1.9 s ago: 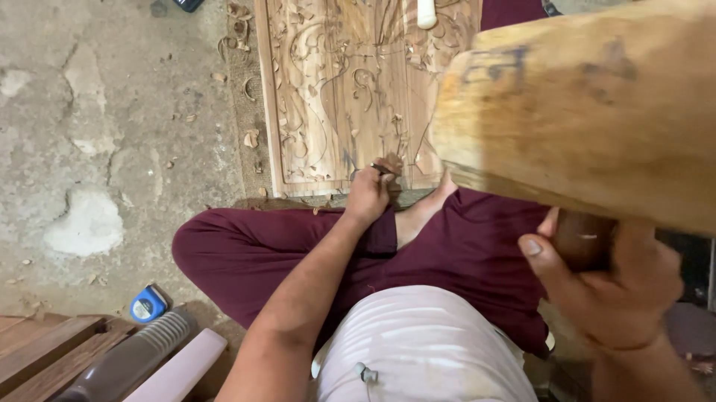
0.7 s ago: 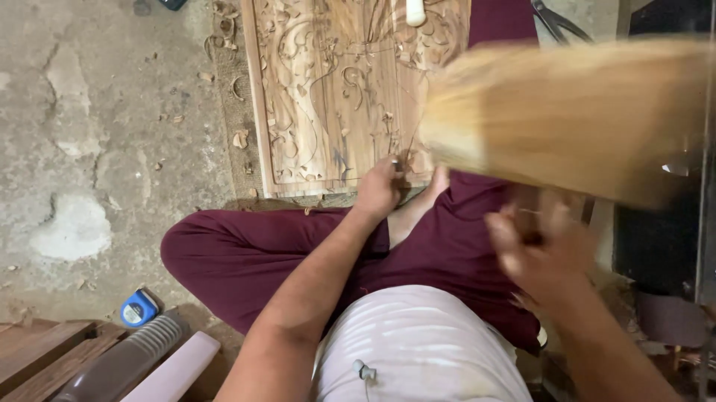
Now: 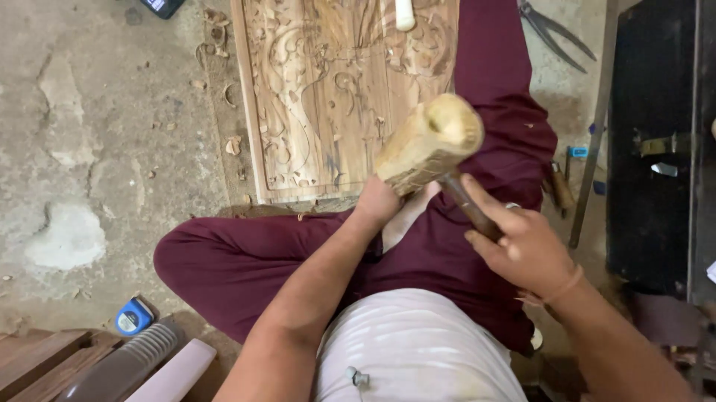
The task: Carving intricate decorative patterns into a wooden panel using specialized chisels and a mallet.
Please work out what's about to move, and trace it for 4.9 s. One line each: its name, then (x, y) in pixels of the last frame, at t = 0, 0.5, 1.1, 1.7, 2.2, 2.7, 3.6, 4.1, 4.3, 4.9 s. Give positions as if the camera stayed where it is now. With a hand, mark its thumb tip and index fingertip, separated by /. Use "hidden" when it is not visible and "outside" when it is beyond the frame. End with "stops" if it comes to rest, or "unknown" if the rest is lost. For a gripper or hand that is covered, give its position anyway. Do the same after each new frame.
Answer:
wooden mallet: (439, 162) (450, 161) (545, 181) (610, 78) hidden hidden (626, 139) outside outside outside
flat all-steel chisel: hidden hidden hidden hidden hidden (261, 87) (345, 48) (383, 34) (387, 31) (394, 29)
left hand: (409, 181)/(410, 171) (411, 181)/(410, 176) (346, 37)/(322, 3) outside unknown
right hand: (469, 236)/(470, 173) (473, 235)/(473, 177) (521, 257)/(564, 197) outside unknown

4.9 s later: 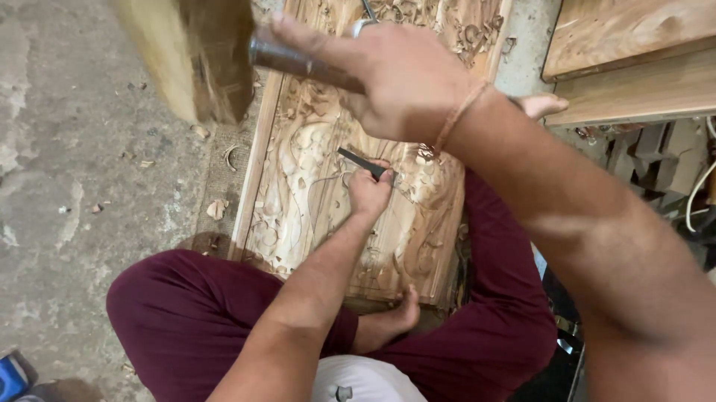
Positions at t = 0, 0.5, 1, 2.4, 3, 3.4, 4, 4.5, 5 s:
wooden mallet: (241, 54) (300, 46) (234, 90) (209, 109) (259, 147) (282, 166) (328, 178) (280, 182) (337, 190)
flat all-steel chisel: (367, 165) (359, 174) (358, 167) (349, 170) (345, 171) (348, 180) hidden hidden hidden
left hand: (389, 172)/(387, 167) (386, 170)/(384, 167) (387, 169)/(381, 176) (393, 172)/(384, 178) (390, 167)/(385, 167) (384, 177)/(381, 180) (384, 168)/(372, 149) (399, 170)/(395, 164) (380, 170)/(388, 156)
right hand: (373, 87)/(295, 53) (404, 93)/(341, 17) (347, 129)/(283, 80) (355, 160)/(280, 98) (368, 176)/(310, 145) (368, 187)/(320, 157) (374, 187)/(335, 164) (371, 202)/(306, 173) (389, 197)/(344, 181)

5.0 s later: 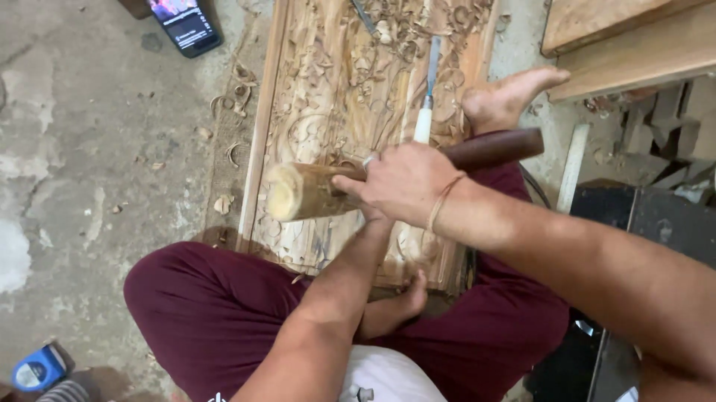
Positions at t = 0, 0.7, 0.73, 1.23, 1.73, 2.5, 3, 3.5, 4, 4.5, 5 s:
wooden mallet: (330, 188) (330, 188) (332, 187) (503, 234) (397, 266) (413, 221) (425, 190) (441, 196) (459, 203) (469, 241) (397, 223)
flat all-steel chisel: hidden hidden hidden (377, 190) (324, 118) (361, 164) (350, 165) (347, 183) (341, 172) (341, 175) (339, 185)
left hand: (381, 170)/(389, 157) (399, 175)/(404, 165) (405, 174)/(407, 166) (389, 204)/(388, 201) (313, 142)/(322, 129) (332, 160)/(339, 162) (336, 161)/(338, 162) (328, 183)/(355, 171) (326, 165)/(336, 167) (318, 167)/(322, 168) (325, 175)/(330, 176)
right hand: (380, 192)/(337, 179) (408, 193)/(349, 181) (415, 192)/(354, 180) (477, 302)/(504, 260) (385, 327)/(402, 285) unknown

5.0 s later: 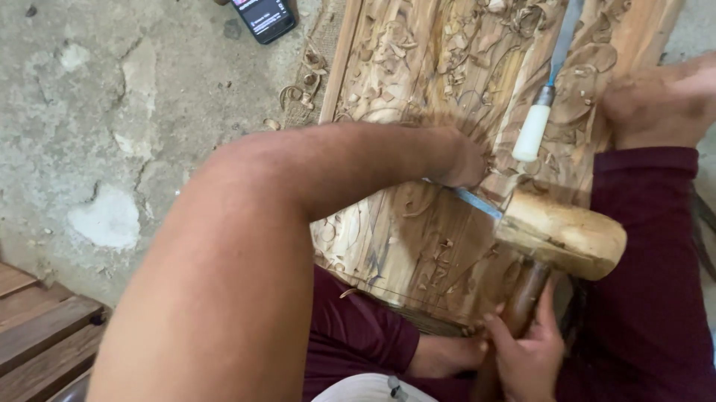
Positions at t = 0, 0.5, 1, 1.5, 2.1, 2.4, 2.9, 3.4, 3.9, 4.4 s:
wooden mallet: (548, 255) (607, 272) (542, 222) (629, 242) (658, 289) (582, 263) (590, 278) (634, 302) (522, 284) (639, 292)
flat all-steel chisel: (467, 197) (481, 175) (461, 170) (447, 169) (485, 194) (475, 197) (477, 205) (477, 212) (449, 216) (496, 169)
left hand: (450, 184)/(456, 184) (441, 170)/(453, 170) (452, 171)/(446, 174) (428, 165)/(425, 169) (458, 188)/(457, 187) (463, 192)/(461, 193) (453, 198)/(454, 193) (464, 196)/(471, 186) (457, 190)/(469, 186) (464, 172)/(461, 174)
right hand: (493, 314)/(548, 278) (531, 331)/(587, 287) (518, 291)/(570, 254) (548, 311)/(618, 261) (567, 348)/(646, 309) (525, 328)/(592, 295) (522, 343)/(577, 306) (522, 341)/(593, 307) (486, 341)/(535, 306) (561, 349)/(646, 311)

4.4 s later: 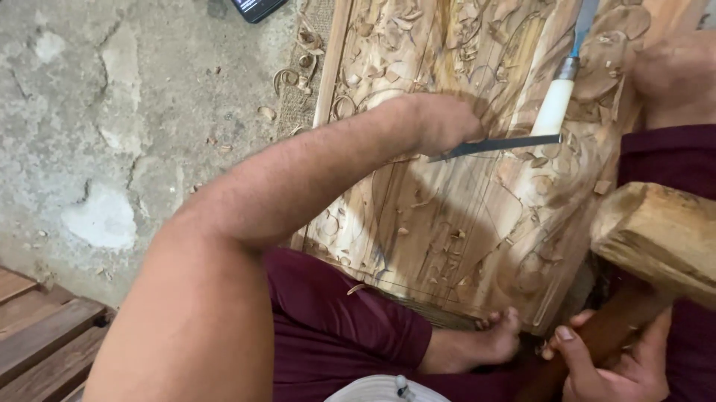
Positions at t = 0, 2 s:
wooden mallet: (654, 268) outside
flat all-steel chisel: (496, 145) outside
left hand: (460, 147)/(458, 150) (388, 218)/(393, 170)
right hand: (570, 331)/(662, 288) outside

